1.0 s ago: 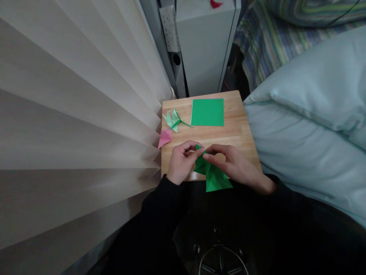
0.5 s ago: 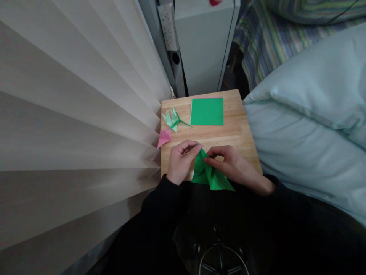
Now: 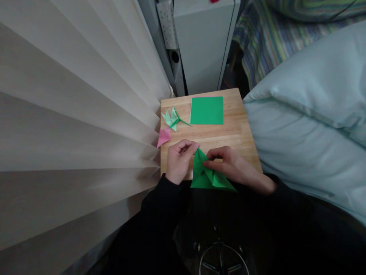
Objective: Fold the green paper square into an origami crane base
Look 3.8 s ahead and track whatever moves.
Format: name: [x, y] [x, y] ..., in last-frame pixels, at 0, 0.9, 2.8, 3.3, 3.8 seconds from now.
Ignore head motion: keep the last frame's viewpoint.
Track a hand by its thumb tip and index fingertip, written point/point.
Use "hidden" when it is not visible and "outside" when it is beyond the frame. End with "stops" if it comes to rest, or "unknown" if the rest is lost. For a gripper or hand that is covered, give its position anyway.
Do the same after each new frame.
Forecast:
creased green origami paper: [207, 173] [204, 159] [204, 162] [213, 157] [209, 159]
left hand: [199, 142]/[197, 147] [205, 151]/[204, 145] unknown
right hand: [205, 162]/[208, 168] [205, 156]/[203, 149] [211, 143]/[209, 148] [221, 133]/[224, 144] [217, 139]/[222, 149]

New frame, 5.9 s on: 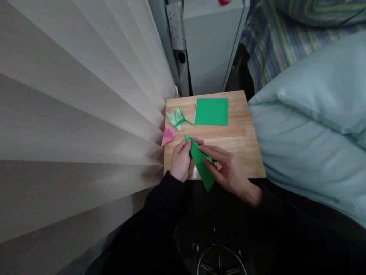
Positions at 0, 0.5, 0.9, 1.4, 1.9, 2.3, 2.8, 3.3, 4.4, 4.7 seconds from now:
creased green origami paper: [202, 163] [193, 178] [191, 185] [201, 157] [184, 129] [186, 131] [190, 135] [191, 137] [196, 134] [194, 129]
left hand: [193, 137]/[198, 142] [210, 152]/[216, 142] [214, 165]/[215, 144] [183, 141]/[182, 135] [206, 146]/[208, 135] [202, 139]/[202, 143] [193, 139]/[191, 138] [200, 141]/[196, 137] [198, 144]/[193, 143] [197, 144]/[194, 148]
right hand: [203, 162]/[194, 147] [210, 160]/[204, 151] [212, 170]/[214, 168] [223, 142]/[228, 144] [210, 153]/[213, 153] [208, 152]/[212, 154] [211, 153]/[207, 152] [206, 152]/[206, 143] [213, 144]/[217, 130] [217, 143]/[219, 132]

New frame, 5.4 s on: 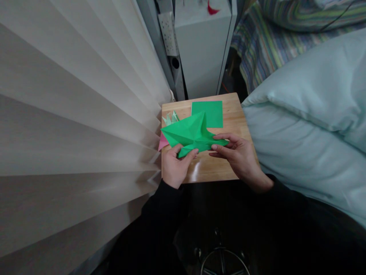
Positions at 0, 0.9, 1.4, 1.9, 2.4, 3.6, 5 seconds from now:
left hand: [196, 149]/[192, 158] [188, 145]/[181, 146] [191, 149]/[182, 154] [191, 148]/[181, 154] [194, 151]/[191, 151] [193, 147]/[187, 149] [193, 147]/[184, 155]
right hand: [211, 146]/[215, 140] [216, 143]/[216, 141] [216, 141]/[221, 139] [207, 152]/[212, 143] [211, 150]/[215, 141] [210, 145]/[218, 150] [208, 147]/[218, 151]

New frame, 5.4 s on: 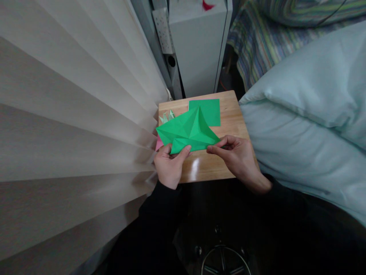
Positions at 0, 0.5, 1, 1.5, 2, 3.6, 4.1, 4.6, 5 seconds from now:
creased green origami paper: [188, 134] [185, 129] [178, 144] [180, 144] [180, 145] [172, 144] [170, 147] [171, 149] [168, 143]
left hand: [190, 147]/[181, 154] [184, 140]/[166, 133] [199, 147]/[191, 149] [201, 149]/[192, 147] [201, 150]/[192, 149] [193, 148]/[182, 149] unknown
right hand: [203, 148]/[215, 150] [205, 145]/[222, 137] [200, 150]/[208, 143] [200, 150]/[204, 150] [200, 152]/[204, 151] [205, 149]/[214, 139] [203, 151]/[204, 146] [203, 149]/[210, 146] [207, 146]/[213, 141]

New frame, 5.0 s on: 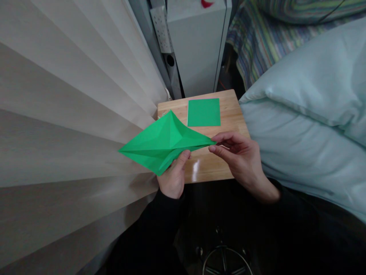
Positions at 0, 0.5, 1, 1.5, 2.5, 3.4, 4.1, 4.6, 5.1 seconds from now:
creased green origami paper: [167, 144] [167, 144] [166, 145] [168, 145] [167, 142] [178, 135] [195, 115] [174, 126] [164, 144]
left hand: [189, 149]/[181, 152] [190, 150]/[178, 150] [188, 149]/[176, 147] [191, 152]/[180, 149] [188, 150]/[176, 148] [190, 150]/[183, 152] [203, 154]/[198, 158] [199, 151]/[195, 155] [206, 160]/[202, 161]
right hand: [207, 147]/[214, 141] [210, 144]/[216, 140] [211, 144]/[217, 136] [208, 149]/[212, 146] [207, 150]/[210, 146] [202, 156]/[206, 151] [199, 163]/[206, 155] [200, 162]/[207, 144] [200, 161]/[203, 152]

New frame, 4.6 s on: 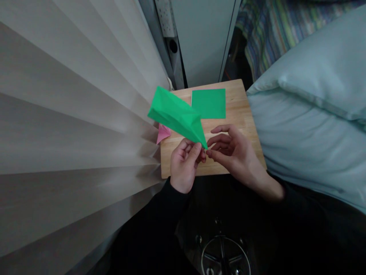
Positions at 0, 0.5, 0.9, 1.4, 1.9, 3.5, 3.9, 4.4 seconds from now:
creased green origami paper: [178, 116] [167, 135] [176, 125] [181, 120] [173, 120] [159, 135] [162, 137] [166, 141]
left hand: [205, 143]/[200, 147] [211, 153]/[207, 154] [209, 147]/[204, 151] [207, 147]/[202, 147] [202, 143]/[194, 143] unknown
right hand: [205, 155]/[213, 136] [206, 154]/[208, 144] [202, 157]/[208, 150] [202, 152]/[208, 148] [204, 148]/[209, 145] [205, 146]/[209, 148] [202, 151]/[207, 148] [204, 149]/[208, 149]

